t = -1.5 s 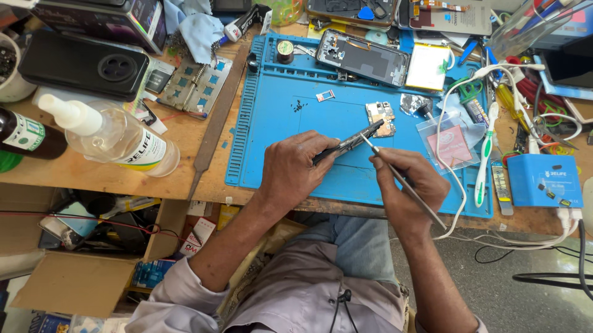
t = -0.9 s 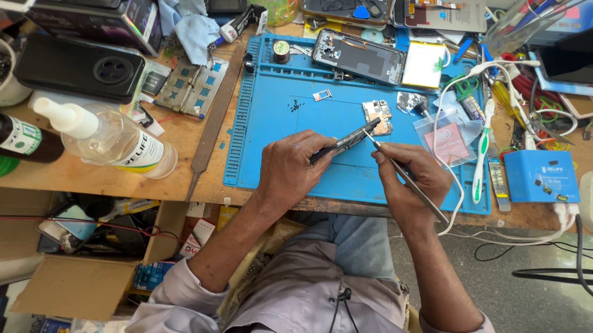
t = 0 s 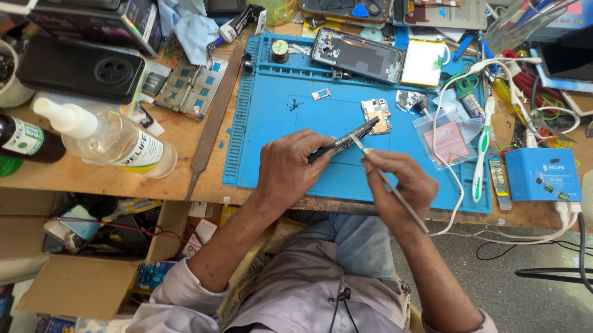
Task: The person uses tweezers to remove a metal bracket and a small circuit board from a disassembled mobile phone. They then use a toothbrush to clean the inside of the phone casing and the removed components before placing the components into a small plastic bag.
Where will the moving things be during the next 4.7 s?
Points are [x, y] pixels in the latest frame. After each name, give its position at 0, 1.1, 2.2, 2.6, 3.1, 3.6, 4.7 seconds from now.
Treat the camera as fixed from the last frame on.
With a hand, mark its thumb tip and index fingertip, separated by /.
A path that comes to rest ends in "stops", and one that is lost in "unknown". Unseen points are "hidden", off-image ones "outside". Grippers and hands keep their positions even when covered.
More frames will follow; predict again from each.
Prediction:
long metal tweezers: [390, 184] [387, 186] [387, 189] [394, 184] [407, 176] [436, 132] [391, 185]
right hand: [365, 163]/[369, 157] [362, 166]/[366, 160] [367, 162]/[369, 155] [372, 159]/[376, 152] [379, 154]/[381, 145] [376, 135]/[380, 128] [365, 156]/[374, 157]

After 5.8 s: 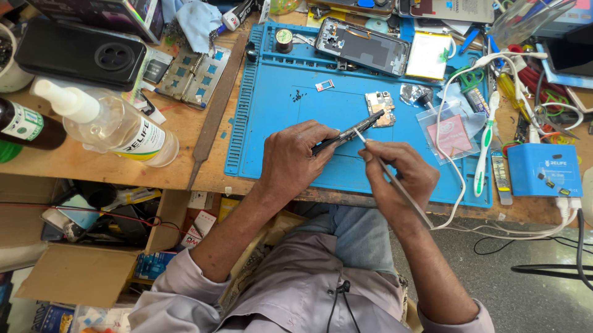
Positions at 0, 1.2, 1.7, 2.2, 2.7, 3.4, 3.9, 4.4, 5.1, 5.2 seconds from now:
black phone frame: [347, 132] [349, 134] [348, 135] [333, 135] [342, 138] [335, 140] [338, 139] [342, 136] [336, 141] [341, 137]
long metal tweezers: [394, 179] [399, 182] [399, 181] [437, 160] [413, 160] stops
green and white toothbrush: [485, 144] [485, 144] [485, 144] [485, 144] [514, 145] [399, 130] [415, 127] [442, 124] [400, 126] [452, 123]
left hand: [337, 146]/[336, 136] [338, 146]/[336, 138] [338, 147]/[337, 139] [317, 139]/[318, 126] [327, 147]/[326, 132] [324, 141]/[328, 128] stops
right hand: [368, 152]/[368, 143] [374, 154]/[371, 147] [369, 154]/[370, 148] [392, 158]/[420, 176] [517, 120]/[533, 92] [352, 141]/[346, 127] [360, 137]/[358, 123] [397, 126]/[396, 110] [355, 139]/[351, 126] [403, 119]/[403, 107]

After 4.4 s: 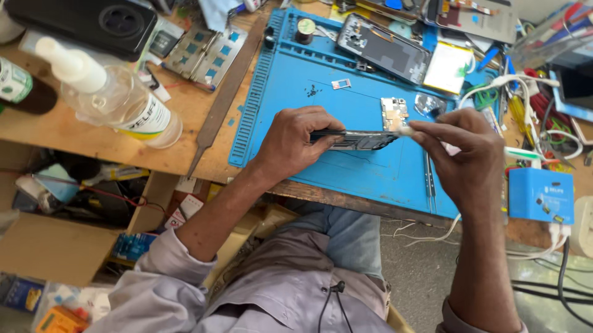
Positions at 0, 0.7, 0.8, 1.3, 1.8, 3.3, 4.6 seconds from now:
black phone frame: [355, 140] [348, 144] [354, 141] [354, 140] [357, 134] [364, 141] [373, 175]
long metal tweezers: [430, 180] [430, 180] [430, 180] [426, 155] [464, 174] [407, 193] [457, 211]
green and white toothbrush: [468, 144] [426, 141] [475, 144] [495, 185] stops
left hand: [335, 140]/[340, 128] [336, 139]/[341, 129] [338, 139]/[342, 129] [339, 142]/[341, 131] [343, 142]/[344, 127] [349, 174]/[357, 136] [360, 172]/[357, 155]
right hand: [411, 137]/[413, 121] [367, 144]/[365, 131] [416, 131]/[418, 119] [421, 175]/[433, 161] [454, 182]/[474, 148] [382, 177]/[381, 162] [417, 191]/[425, 173]

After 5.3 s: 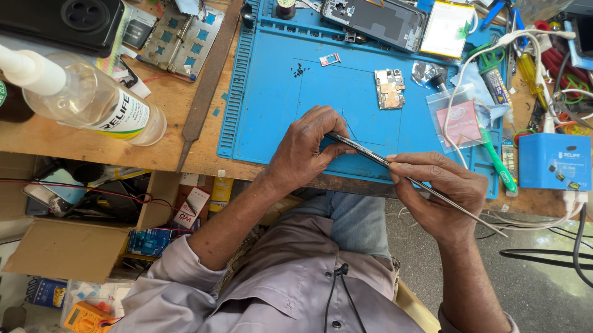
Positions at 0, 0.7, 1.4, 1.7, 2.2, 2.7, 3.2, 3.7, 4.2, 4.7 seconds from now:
long metal tweezers: [434, 192] [434, 192] [433, 191] [429, 189] [423, 194] [415, 198] [404, 201] [421, 196] [427, 186] [421, 184]
right hand: [394, 173]/[395, 165] [395, 172]/[398, 164] [393, 174]/[393, 164] [389, 173]/[390, 164] [384, 175]/[386, 165] [380, 173]/[382, 167] [380, 173]/[377, 169] [384, 174]/[386, 166] [384, 171]/[386, 162] [379, 169]/[381, 160]

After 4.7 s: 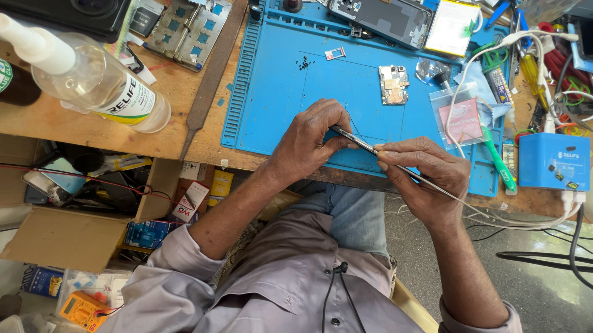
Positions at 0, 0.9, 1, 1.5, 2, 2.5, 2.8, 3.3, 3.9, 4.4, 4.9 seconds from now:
black phone frame: [372, 151] [372, 150] [371, 150] [372, 149] [371, 149] [363, 144] stops
long metal tweezers: [422, 179] [413, 178] [412, 177] [420, 169] [419, 168] [418, 162] [419, 161] [420, 158] [440, 189] [442, 185] [443, 179]
left hand: [358, 146]/[345, 135] [357, 145]/[346, 135] [357, 145]/[346, 134] [354, 146]/[355, 126] [354, 141]/[346, 134] [341, 123]/[339, 124] [332, 114]/[334, 121] [305, 118]/[307, 86] [329, 139]/[330, 131] stops
right hand: [380, 163]/[383, 154] [375, 159]/[378, 150] [374, 160]/[377, 151] [383, 151]/[388, 143] [385, 147]/[391, 139] [383, 142]/[391, 135] [384, 140]/[393, 134] [388, 138]/[394, 131] [399, 171]/[407, 159] [390, 168]/[394, 156] [390, 164]/[393, 154]

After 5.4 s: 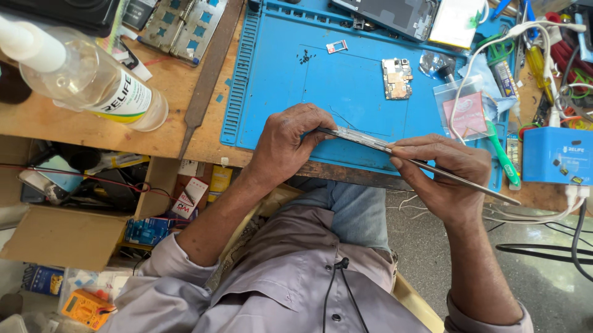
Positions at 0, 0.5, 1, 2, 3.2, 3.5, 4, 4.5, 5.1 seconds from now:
black phone frame: [368, 142] [369, 142] [358, 129] [369, 133] [355, 134] [355, 134] [357, 135] [368, 139] [371, 129]
long metal tweezers: [446, 174] [444, 178] [442, 149] stops
green and white toothbrush: [498, 147] [498, 147] [498, 147] [482, 150] [409, 138] [416, 141] [417, 141] [491, 156] [488, 152]
left hand: [332, 136]/[334, 125] [332, 136]/[333, 125] [320, 125]/[319, 116] [332, 132]/[333, 122] [326, 132]/[331, 122] [326, 132]/[332, 122] [325, 133]/[331, 123] [323, 138]/[332, 127] [348, 192]/[357, 186]
right hand: [397, 158]/[401, 149] [397, 161]/[401, 154] [417, 158]/[428, 137] [468, 151]/[468, 126] [404, 150]/[363, 137] [408, 144]/[365, 135] [403, 143]/[362, 138] [461, 159]/[436, 141] [397, 153]/[403, 120]

